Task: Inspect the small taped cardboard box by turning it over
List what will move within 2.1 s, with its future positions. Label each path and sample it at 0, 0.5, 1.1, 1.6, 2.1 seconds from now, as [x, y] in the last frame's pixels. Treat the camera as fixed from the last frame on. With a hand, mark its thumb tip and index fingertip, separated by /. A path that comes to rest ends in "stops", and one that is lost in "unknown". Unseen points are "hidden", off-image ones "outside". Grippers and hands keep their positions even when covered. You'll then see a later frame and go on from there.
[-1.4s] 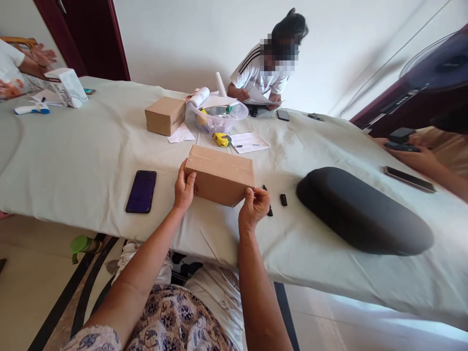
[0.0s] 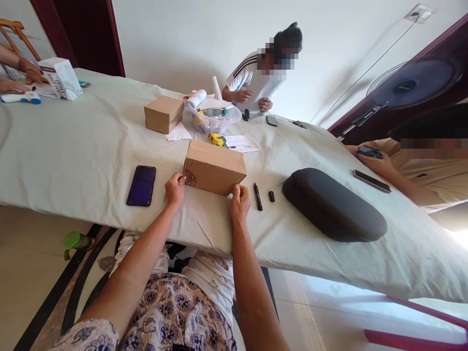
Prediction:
left hand: [183, 178]/[186, 178] [179, 178]/[182, 179] [177, 175]/[179, 174] [182, 159]/[183, 156] [203, 154]/[200, 144]

